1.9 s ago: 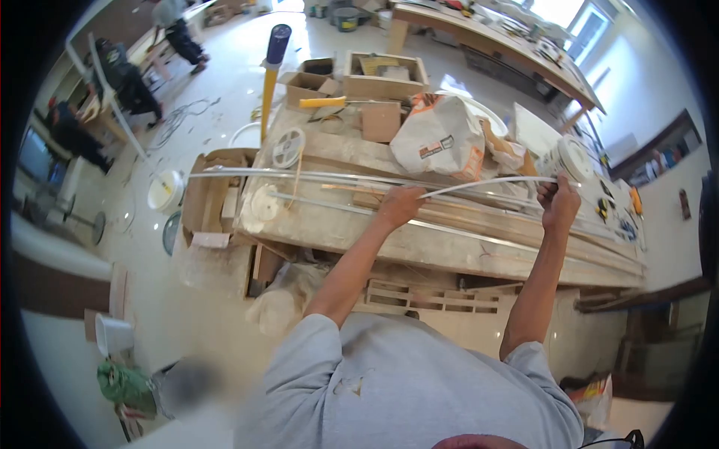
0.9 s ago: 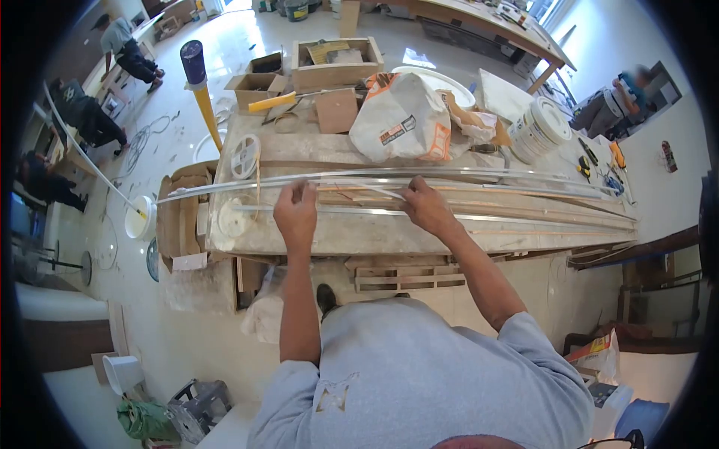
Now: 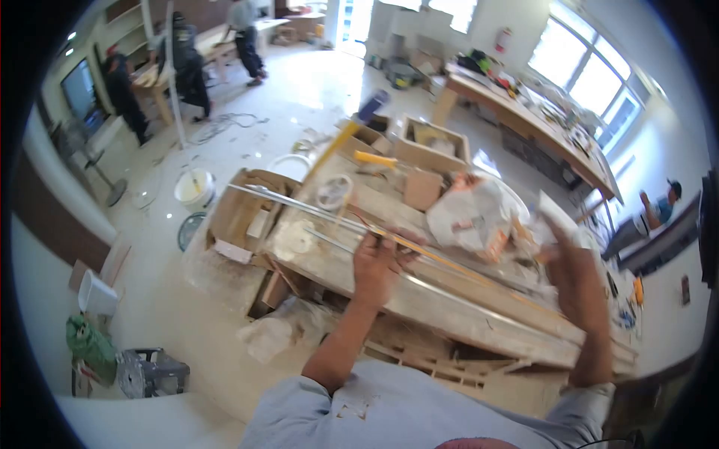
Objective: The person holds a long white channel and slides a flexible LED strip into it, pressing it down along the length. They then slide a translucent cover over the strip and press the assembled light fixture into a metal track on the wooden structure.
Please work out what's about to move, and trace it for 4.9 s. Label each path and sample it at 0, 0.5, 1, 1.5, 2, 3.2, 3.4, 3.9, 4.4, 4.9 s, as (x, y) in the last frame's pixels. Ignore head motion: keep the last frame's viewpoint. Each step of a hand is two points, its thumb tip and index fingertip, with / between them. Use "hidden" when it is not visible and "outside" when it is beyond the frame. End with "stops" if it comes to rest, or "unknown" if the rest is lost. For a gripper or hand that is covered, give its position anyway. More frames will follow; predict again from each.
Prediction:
long white translucent cover strip: (556, 219) (405, 277) (404, 281) (398, 278) (397, 278) (393, 274) (391, 275) (390, 277) (387, 278) (381, 278)
long aluminium channel with LED strip: (483, 281) (496, 319) (502, 327) (498, 323) (498, 322) (496, 319) (496, 319) (495, 323) (515, 328) (531, 332)
left hand: (386, 234)/(392, 225) (370, 256)/(372, 247) (364, 266)/(369, 255) (367, 268)/(374, 258) (368, 268)/(374, 257) (370, 264)/(377, 254) (370, 261)/(378, 255) (369, 260)/(376, 259) (368, 261)/(373, 260) (367, 264)/(372, 263)
right hand: (556, 248)/(548, 214) (418, 286)/(404, 267) (418, 289)/(408, 274) (410, 285)/(402, 272) (408, 282)/(402, 270) (405, 278)/(399, 268) (404, 279)/(397, 269) (402, 282)/(398, 274) (395, 280)/(399, 281) (389, 281)/(395, 287)

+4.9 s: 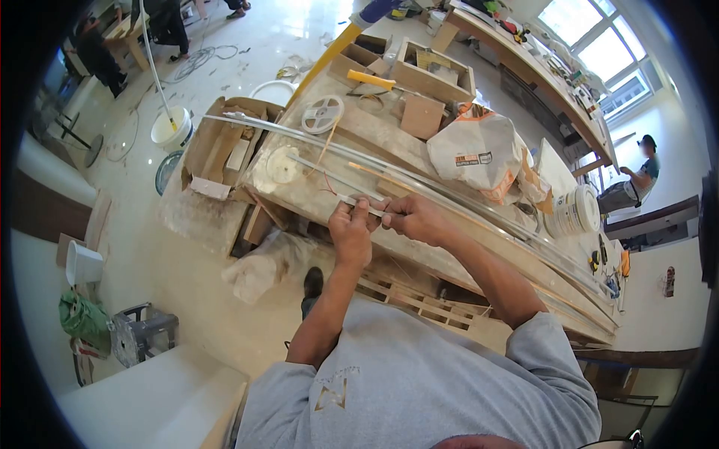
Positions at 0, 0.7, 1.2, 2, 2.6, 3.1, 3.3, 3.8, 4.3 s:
long white translucent cover strip: (377, 213) (365, 209) (370, 208) (470, 302) (449, 333) (338, 384) (297, 382) (252, 365) (224, 307)
long aluminium channel with LED strip: (537, 288) (524, 281) (514, 269) (399, 274) (369, 312) (251, 363) (214, 360) (279, 371) (254, 318)
left hand: (362, 196)/(367, 195) (342, 192)/(354, 195) (355, 194)/(363, 195) (368, 256)/(373, 251) (335, 300)/(338, 294) (217, 349)/(222, 345) (192, 345)/(200, 344) (155, 318)/(160, 315) (138, 257)/(142, 255)
right hand: (387, 217)/(393, 223) (373, 212)/(381, 220) (383, 209)/(384, 219) (411, 283)/(408, 280) (378, 314)/(380, 308) (254, 369)/(265, 366) (219, 367)/(228, 362) (181, 344)/(199, 350) (161, 276)/(176, 286)

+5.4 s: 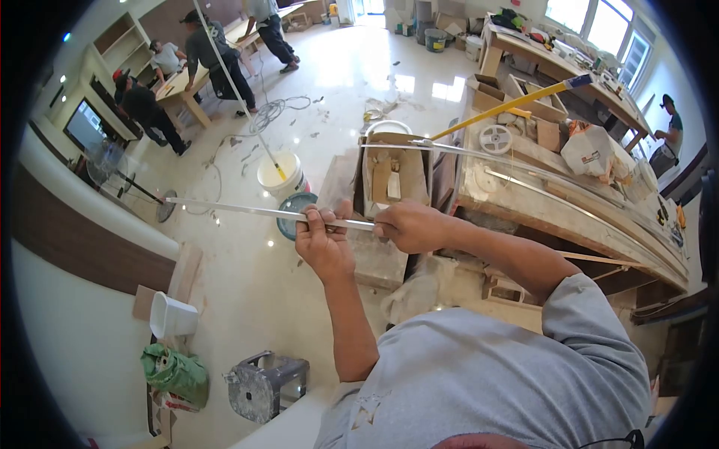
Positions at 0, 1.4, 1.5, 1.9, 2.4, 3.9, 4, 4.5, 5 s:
long white translucent cover strip: (359, 226) (478, 63) (484, 65) (531, 96) outside outside (608, 44) (657, 74) (685, 116)
long aluminium channel with LED strip: (365, 227) (481, 68) (487, 71) (533, 103) outside outside (608, 48) (656, 77) (683, 118)
left hand: (311, 209)/(317, 207) outside/(480, 15) outside/(483, 16) outside outside (600, 41)/(601, 54) (608, 53)/(609, 65) (656, 95)/(653, 106) (685, 133)/(679, 139)
right hand: (381, 228)/(387, 233) (480, 80)/(471, 110) (485, 81)/(475, 110) outside unknown

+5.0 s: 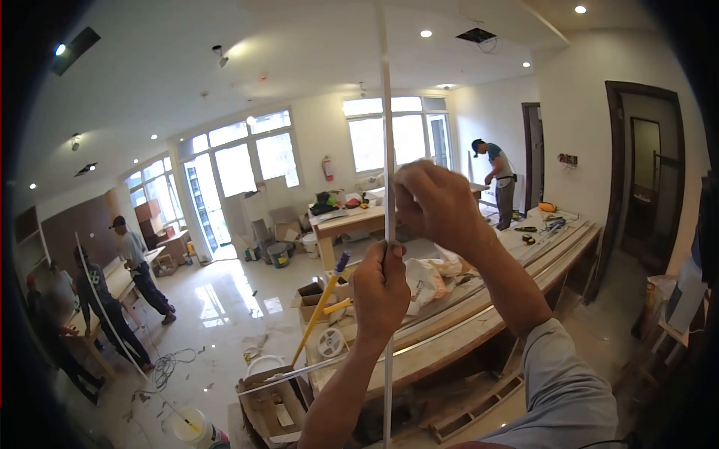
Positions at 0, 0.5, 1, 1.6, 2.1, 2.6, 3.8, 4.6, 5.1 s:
long white translucent cover strip: (390, 224) (422, 230) (416, 266) (438, 253) (491, 288) (496, 289) (557, 264) (585, 330) (611, 303)
long aluminium channel with LED strip: (390, 229) (422, 234) (416, 270) (438, 255) (491, 291) (496, 292) (556, 266) (584, 333) (610, 306)
left hand: (395, 244)/(401, 252) (430, 247)/(436, 256) (419, 283)/(425, 289) (439, 279)/(446, 286) (485, 312)/(487, 319) (491, 308)/(496, 315) (542, 306)/(543, 306) (577, 352)/(575, 352) (606, 321)/(604, 321)
right hand: (404, 188)/(404, 177) (447, 179)/(435, 186) (416, 215)/(405, 232) (439, 257)/(433, 266) (504, 211)/(492, 225) (510, 227)/(499, 237) (555, 265)/(547, 277) (605, 282)/(594, 293) (622, 278)/(611, 285)

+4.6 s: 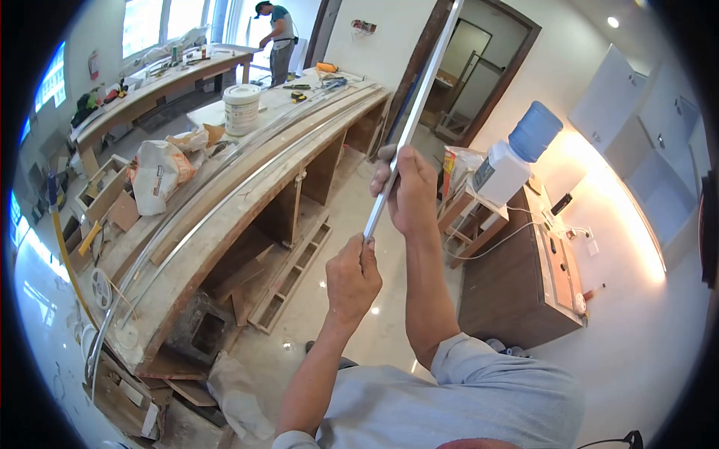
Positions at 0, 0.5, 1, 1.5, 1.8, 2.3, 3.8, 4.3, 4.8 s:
long white translucent cover strip: (377, 209) (413, 170) (439, 154) (417, 133) (404, 123) (395, 115) (400, 118) (406, 116) (409, 113)
long aluminium channel with LED strip: (376, 213) (412, 173) (438, 156) (416, 134) (403, 124) (394, 116) (399, 119) (405, 117) (408, 114)
left hand: (371, 239)/(368, 238) (408, 192)/(405, 191) (435, 166)/(433, 169) (409, 147)/(409, 151) (395, 136)/(394, 140) (388, 124)/(388, 128) (396, 127)/(396, 132) (391, 139)/(391, 143) (376, 160)/(371, 164)
right hand: (406, 142)/(387, 156) (429, 141)/(412, 148) (447, 139)/(436, 145) (418, 133)/(414, 135) (403, 124)/(400, 125) (392, 118)/(390, 120) (412, 101)/(406, 104) (429, 82)/(424, 83) (439, 72)/(434, 73)

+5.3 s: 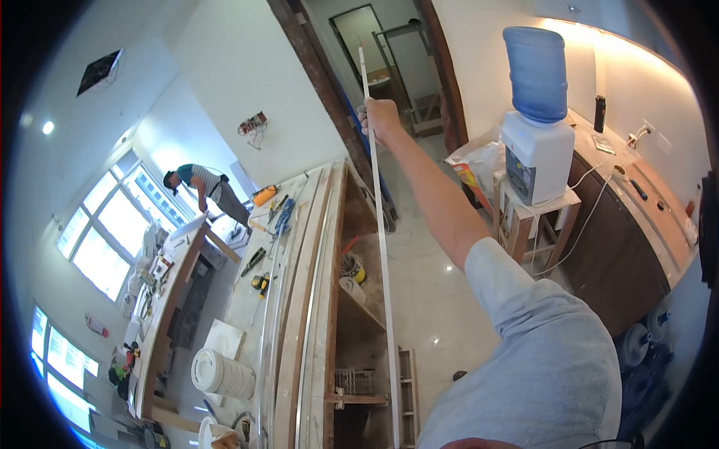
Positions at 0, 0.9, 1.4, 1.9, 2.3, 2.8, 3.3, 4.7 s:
long white translucent cover strip: (386, 286) (413, 265) (402, 263) (389, 277) (376, 333) (369, 303) (388, 323) (371, 361)
long aluminium channel with LED strip: (386, 291) (413, 269) (403, 268) (390, 282) (376, 338) (370, 307) (390, 327) (372, 364)
left hand: outside/(397, 446) (398, 426)/(399, 426) (397, 425)/(400, 425) (394, 429)/(399, 430) (379, 382)/(382, 384) (380, 339)/(383, 341) (395, 351)/(397, 350) (380, 381)/(378, 381)
right hand: (367, 97)/(361, 107) (393, 71)/(389, 75) (374, 82)/(371, 88) (364, 99)/(360, 106) (368, 269)/(361, 277) (373, 315)/(366, 325) (376, 281)/(373, 298) (361, 352)/(357, 341)

